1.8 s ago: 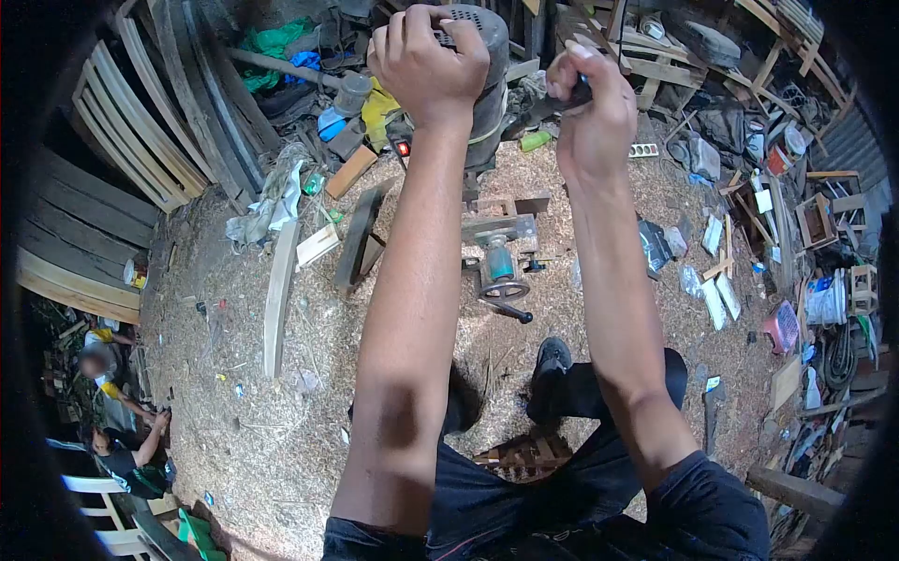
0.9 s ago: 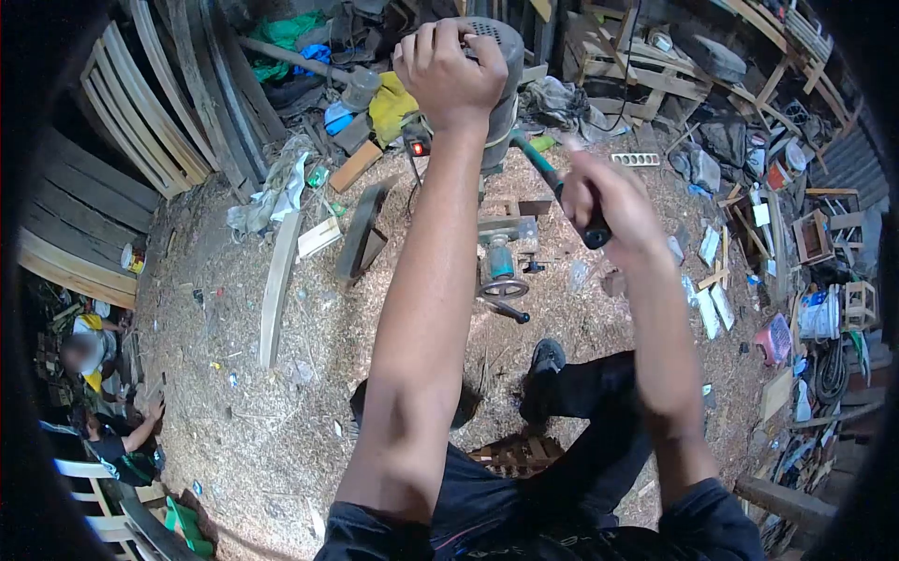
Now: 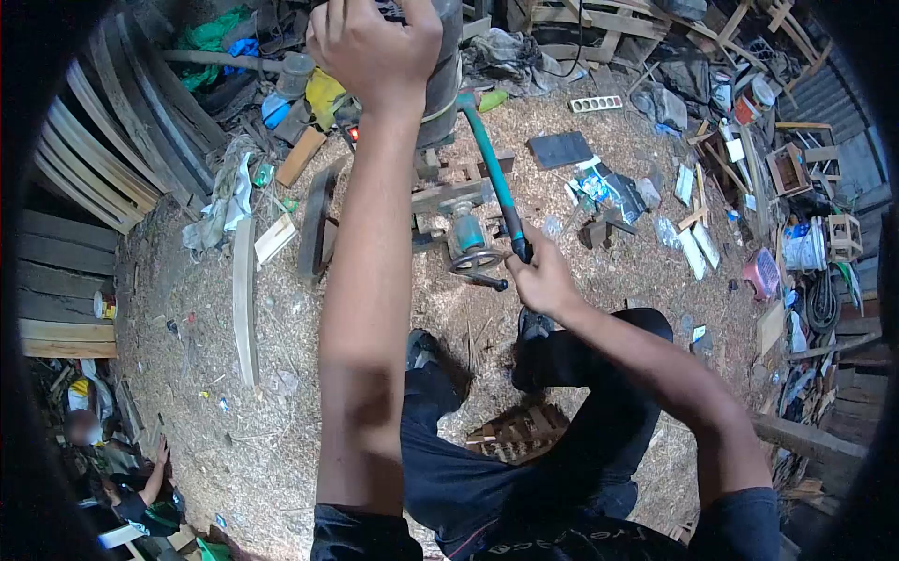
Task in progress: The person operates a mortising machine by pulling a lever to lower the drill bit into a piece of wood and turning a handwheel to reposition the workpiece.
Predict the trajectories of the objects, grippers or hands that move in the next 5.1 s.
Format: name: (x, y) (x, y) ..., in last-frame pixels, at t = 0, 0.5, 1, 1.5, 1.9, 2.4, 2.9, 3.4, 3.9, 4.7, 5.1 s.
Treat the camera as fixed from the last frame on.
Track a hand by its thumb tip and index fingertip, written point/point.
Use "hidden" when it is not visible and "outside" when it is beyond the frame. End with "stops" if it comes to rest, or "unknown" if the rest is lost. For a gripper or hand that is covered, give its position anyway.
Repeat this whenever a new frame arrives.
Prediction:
teal feed lever with black grip: (496, 175) (489, 184) (496, 162) (481, 17) (478, 2) (472, 45) (472, 45) (472, 45) (472, 45) outside (511, 130)
grey mortiser motor head: (435, 63) (436, 72) (430, 52) (425, 32) (405, 28) (400, 66) (400, 66) (400, 66) (400, 66) (417, 21) (421, 43)
left hand: outside outside outside outside outside (449, 285)/(438, 263) (459, 272)/(450, 255) (450, 271)/(445, 256) (427, 259)/(422, 243) outside outside
right hand: (513, 256)/(515, 220) (503, 264)/(513, 232) (513, 232)/(526, 198) outside outside (507, 281)/(514, 280) (489, 287)/(506, 277) (494, 280)/(505, 283) (506, 255)/(518, 251) unknown

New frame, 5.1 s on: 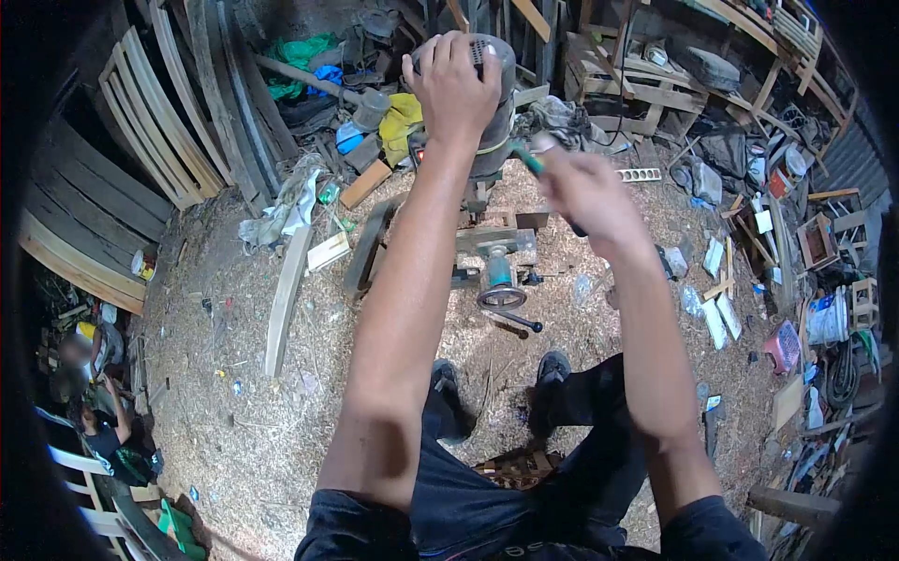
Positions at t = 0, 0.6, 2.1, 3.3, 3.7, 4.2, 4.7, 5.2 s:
teal feed lever with black grip: (542, 174) (533, 219) (528, 230) (519, 17) (516, 27) (519, 71) stops
grey mortiser motor head: (485, 101) (473, 103) (473, 115) (473, 83) (474, 83) (463, 83) stops
left hand: (486, 52)/(472, 38) (488, 101)/(473, 70) (491, 114)/(478, 84) (484, 60)/(471, 34) (474, 68)/(443, 26) (491, 294)/(488, 283) (494, 294)/(487, 287) (488, 295)/(482, 288)
right hand: (533, 145)/(541, 200) (530, 284)/(544, 282) (525, 298)/(534, 298) outside outside (526, 324)/(541, 330) (528, 315)/(531, 328) (525, 313)/(531, 324)

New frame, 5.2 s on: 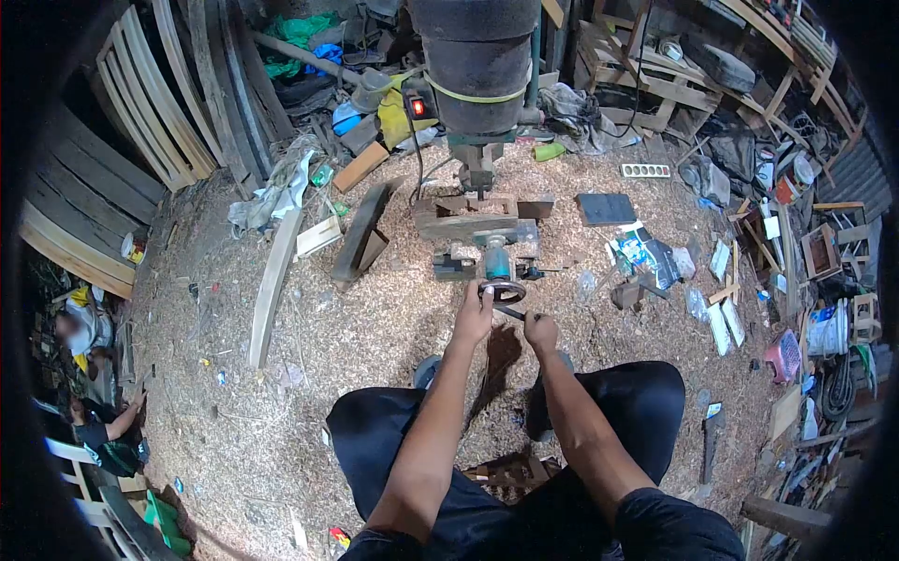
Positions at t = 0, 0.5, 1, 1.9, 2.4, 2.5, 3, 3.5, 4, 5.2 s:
teal feed lever with black grip: (535, 45) (535, 45) (532, 19) (569, 142) (565, 144) (557, 164) (549, 204) (545, 212) (541, 226) (554, 42)
grey mortiser motor head: (478, 59) (478, 59) (486, 64) (489, 79) (480, 72) (477, 75) (484, 87) (483, 96) (488, 106) (480, 60)
left hand: (489, 290)/(483, 281) (449, 105)/(433, 90) outside outside (494, 54)/(430, 6) (489, 100)/(432, 43) (488, 285)/(478, 267) (508, 296)/(505, 280) (500, 294)/(499, 273) (449, 42)/(399, 21)
right hand: (528, 310)/(532, 322) (587, 132)/(582, 145) outside (616, 102)/(578, 91) (572, 144)/(584, 167) (568, 183)/(577, 199) (551, 275)/(559, 287) (545, 290)/(553, 295) (537, 302)/(543, 302) outside

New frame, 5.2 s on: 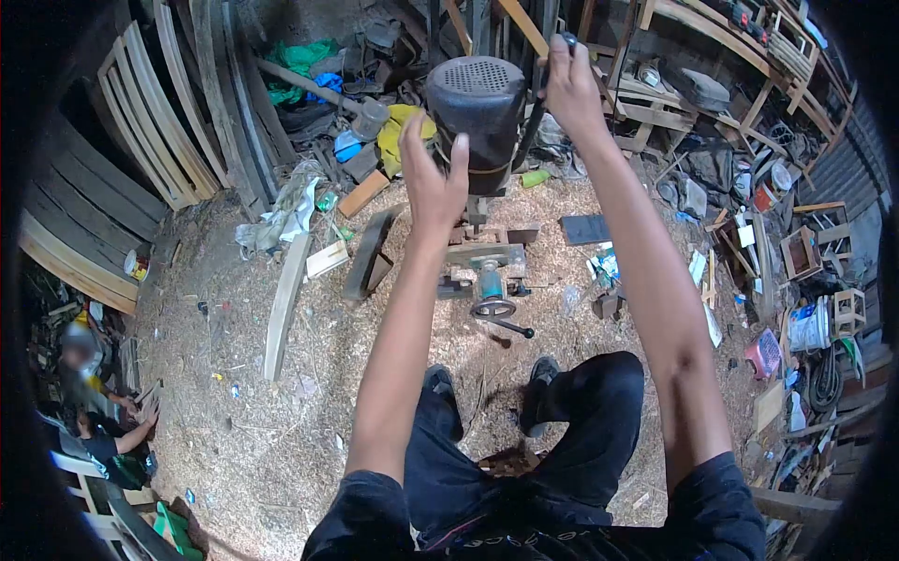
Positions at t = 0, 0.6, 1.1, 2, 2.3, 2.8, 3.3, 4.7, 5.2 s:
teal feed lever with black grip: (538, 112) (527, 67) (525, 81) (525, 81) (525, 81) (525, 81) (525, 81) (543, 209) (542, 233)
grey mortiser motor head: (478, 119) (481, 111) (475, 117) (475, 117) (475, 117) (475, 117) (474, 118) (475, 137) (479, 138)
left hand: (462, 137)/(423, 114) (467, 78)/(442, 60) (462, 261)/(455, 254) (491, 314)/(476, 294) (490, 314)/(474, 292) (465, 263)/(466, 264) (455, 95)/(433, 81) (484, 255)/(475, 238) (482, 304)/(476, 290)
right hand: (554, 44)/(552, 53) (521, 11)/(526, 23) (550, 207)/(550, 209) (503, 327)/(514, 332) (498, 326)/(511, 333) (527, 266)/(538, 264) (576, 100)/(575, 106) (542, 238)/(544, 237) (542, 271)/(545, 277)

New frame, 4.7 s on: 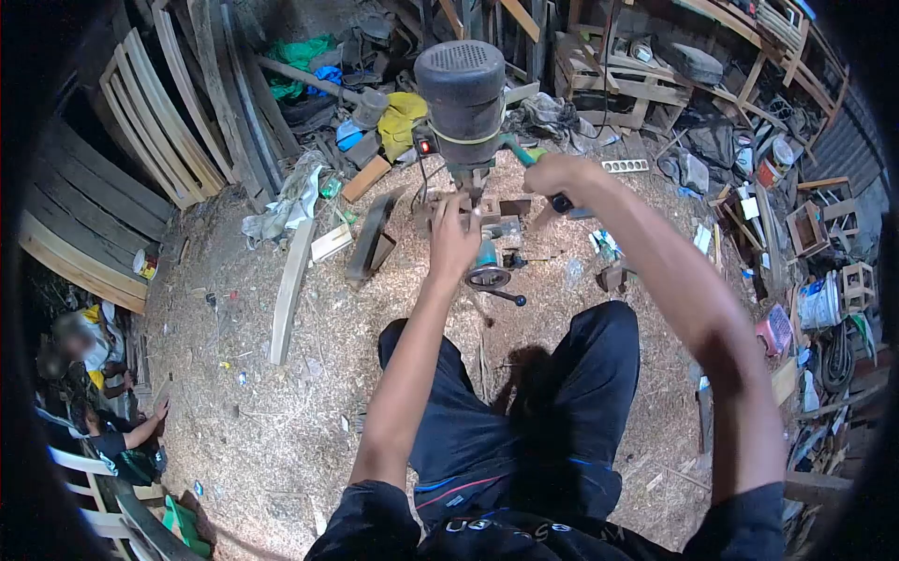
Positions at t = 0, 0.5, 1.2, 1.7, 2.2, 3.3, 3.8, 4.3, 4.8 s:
teal feed lever with black grip: (532, 165) (534, 192) (531, 199) (532, 206) (532, 155) (509, 37) (510, 69) stops
crank handle with black knob: (507, 296) (507, 296) (507, 296) (507, 296) (507, 296) (507, 296) (505, 294) (497, 295) (483, 292)
grey mortiser motor head: (462, 101) (468, 105) (468, 107) (470, 123) (459, 99) (460, 87) stops
left hand: (474, 208)/(465, 193) (479, 265)/(473, 253) (490, 276)/(472, 255) (484, 278)/(473, 252) (491, 275)/(479, 258) (439, 187)/(427, 173) (487, 282)/(478, 262) (479, 277)/(475, 263) (465, 272)/(468, 263)
right hand: (526, 181)/(530, 183) (532, 221)/(537, 229) (529, 235)/(534, 232) (526, 240)/(531, 233) (530, 135)/(531, 149) (511, 55)/(514, 60) (502, 301)/(515, 299) (507, 295)/(510, 297) (484, 300)/(487, 303)

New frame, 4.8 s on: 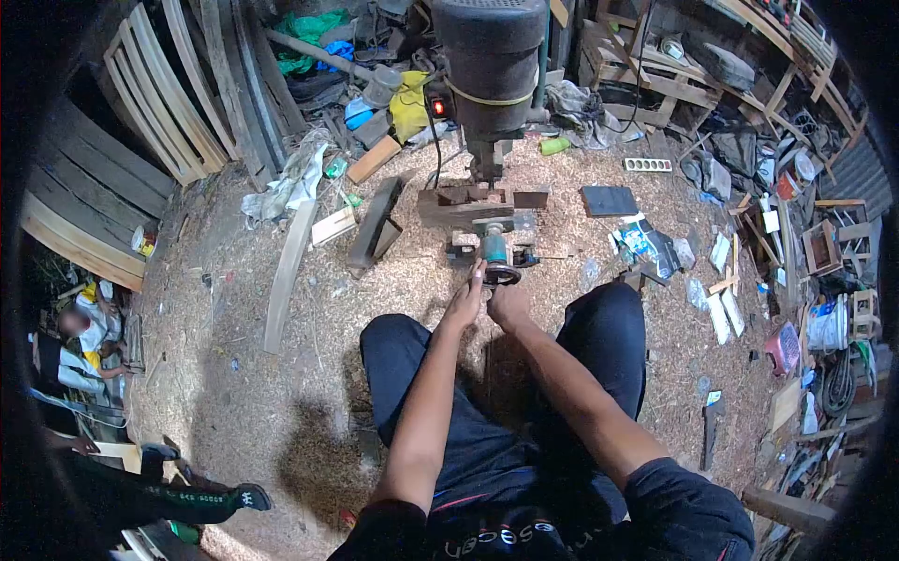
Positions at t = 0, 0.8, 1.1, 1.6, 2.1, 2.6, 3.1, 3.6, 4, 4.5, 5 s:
teal feed lever with black grip: (544, 49) (544, 49) outside (558, 45) (577, 153) (577, 151) (584, 184) (587, 207) (573, 173) (569, 180) (575, 162)
grey mortiser motor head: (490, 62) (495, 50) (502, 68) (507, 69) (501, 75) (497, 74) (512, 87) (513, 106) (503, 83) (497, 86) (492, 79)
left hand: (478, 270)/(482, 260) outside outside outside (494, 20)/(478, 5) (492, 259)/(478, 238) (513, 290)/(474, 260) (511, 292)/(477, 259) (519, 284)/(475, 252) (518, 270)/(486, 256) (517, 270)/(485, 258)
right hand: (496, 301)/(499, 304) (554, 2)/(565, 14) outside outside (614, 130)/(584, 127) (575, 163)/(579, 175) (575, 207)/(580, 214) (571, 229)/(572, 232) (569, 162)/(576, 177) (605, 208)/(599, 242) (662, 165)/(601, 190)

